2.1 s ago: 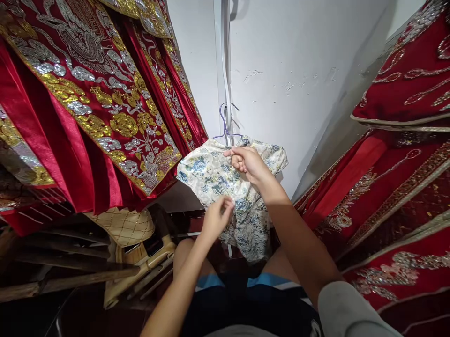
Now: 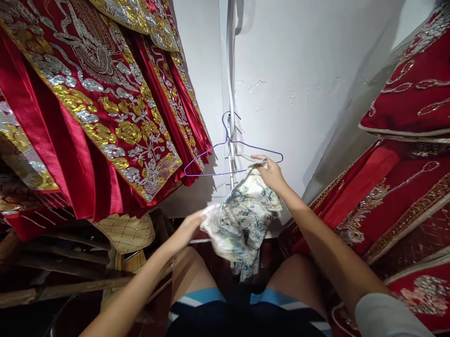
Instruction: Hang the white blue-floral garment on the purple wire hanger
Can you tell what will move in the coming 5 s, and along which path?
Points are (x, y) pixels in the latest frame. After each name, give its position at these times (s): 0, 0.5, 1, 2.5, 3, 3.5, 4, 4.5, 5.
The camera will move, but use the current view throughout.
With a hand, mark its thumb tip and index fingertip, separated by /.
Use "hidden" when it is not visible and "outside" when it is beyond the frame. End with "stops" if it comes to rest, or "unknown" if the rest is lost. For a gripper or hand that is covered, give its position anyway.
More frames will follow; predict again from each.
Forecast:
white blue-floral garment: (243, 220) (235, 207) (231, 210) (246, 189) (182, 246) (230, 201) (223, 203) (224, 204) (234, 204)
purple wire hanger: (231, 156) (231, 156) (237, 153) (220, 133) (225, 139) (229, 144) (231, 155) stops
left hand: (210, 218)/(214, 223) (188, 183)/(189, 188) (197, 167)/(200, 163) (202, 153)/(198, 161) unknown
right hand: (256, 165)/(251, 162) (257, 170)/(268, 175) (256, 172)/(260, 177) (301, 123)/(270, 133) (253, 177)/(248, 183) (293, 154)/(289, 159) (239, 214)/(241, 228) (243, 221)/(240, 235) (243, 156)/(244, 159)

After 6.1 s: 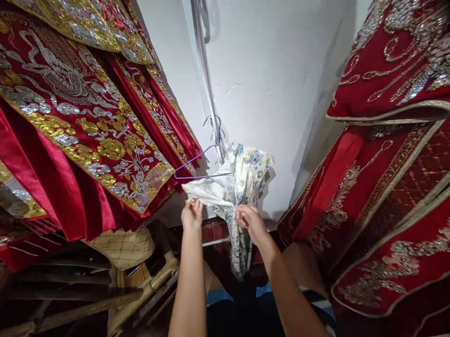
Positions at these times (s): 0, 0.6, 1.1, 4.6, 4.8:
white blue-floral garment: (238, 195) (250, 232) (231, 226) (218, 206) (218, 206)
left hand: (191, 192)/(192, 199) (240, 195)/(242, 190) (206, 216)/(192, 218) (214, 225)/(220, 220) (221, 233)/(220, 225)
right hand: (239, 207)/(240, 219) (251, 192)/(238, 207) (239, 176)/(236, 175) (242, 217)/(246, 227) (233, 217)/(240, 228)

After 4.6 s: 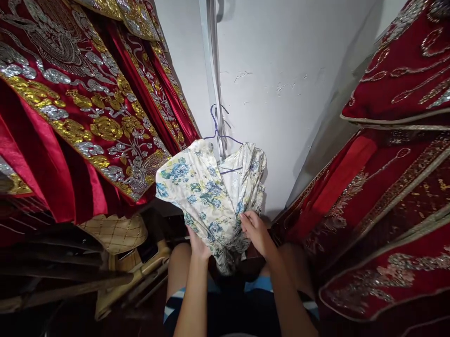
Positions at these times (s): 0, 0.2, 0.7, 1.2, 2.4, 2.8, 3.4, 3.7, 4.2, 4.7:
white blue-floral garment: (214, 201) (215, 201) (218, 197) (220, 198) (242, 201) (239, 234) (230, 217) (223, 203) (217, 204) (215, 205)
left hand: (208, 220)/(215, 216) (215, 228)/(214, 221) (224, 222)/(228, 223) (211, 185)/(210, 171) (213, 190)/(214, 191) (238, 189)/(238, 192) (204, 216)/(195, 225) (186, 186)/(184, 191) (176, 187)/(170, 191) (173, 176)/(174, 169)
right hand: (238, 215)/(241, 225) (229, 214)/(235, 225) (221, 207)/(223, 218) (216, 149)/(218, 159) (244, 214)/(250, 227) (231, 211)/(221, 207) (241, 167)/(243, 169) (248, 163)/(256, 168) (244, 166)/(250, 171) (243, 168)/(248, 172)

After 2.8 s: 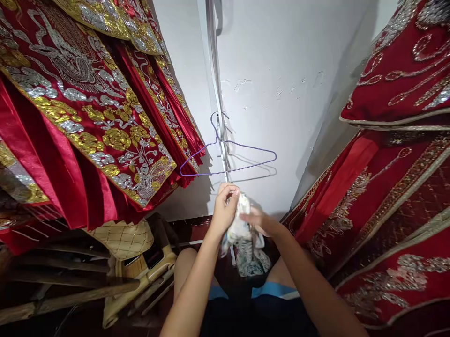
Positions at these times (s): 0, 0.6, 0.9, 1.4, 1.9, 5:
white blue-floral garment: (245, 236) (235, 219) (228, 206) (222, 207) (220, 208) (222, 196)
left hand: (242, 191)/(243, 195) (210, 219)/(201, 228) (191, 190)/(189, 195) (181, 191)/(176, 195) (178, 180)/(179, 174) unknown
right hand: (236, 213)/(226, 210) (244, 169)/(246, 171) (251, 165)/(260, 170) (247, 169)/(253, 174) (246, 171)/(251, 175) (281, 149)/(276, 155)

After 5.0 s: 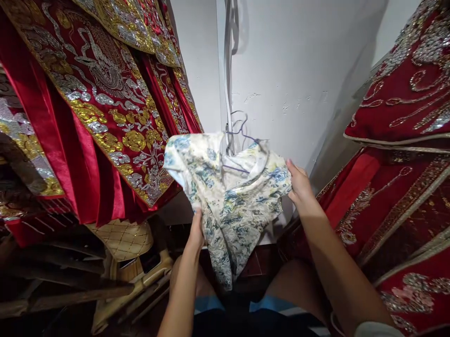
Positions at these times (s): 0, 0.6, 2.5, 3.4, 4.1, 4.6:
white blue-floral garment: (226, 201) (226, 207) (237, 199) (253, 236) (226, 223) (229, 219)
right hand: (287, 160)/(282, 165) (243, 225)/(245, 236) (238, 209)/(239, 218) (253, 206)/(252, 202) (252, 180)/(256, 183) (259, 184)/(263, 187)

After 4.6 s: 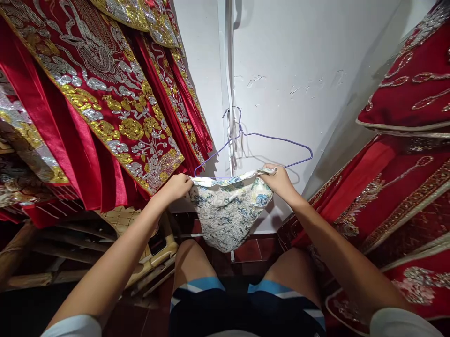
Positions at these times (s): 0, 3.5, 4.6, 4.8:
white blue-floral garment: (229, 208) (226, 203) (239, 195) (236, 195)
left hand: (192, 181)/(191, 190) (223, 226)/(222, 216) (234, 222)/(236, 223) (229, 197)/(231, 191)
right hand: (260, 175)/(264, 178) (242, 221)/(241, 222) (237, 152)/(234, 158) (235, 156)/(234, 163)

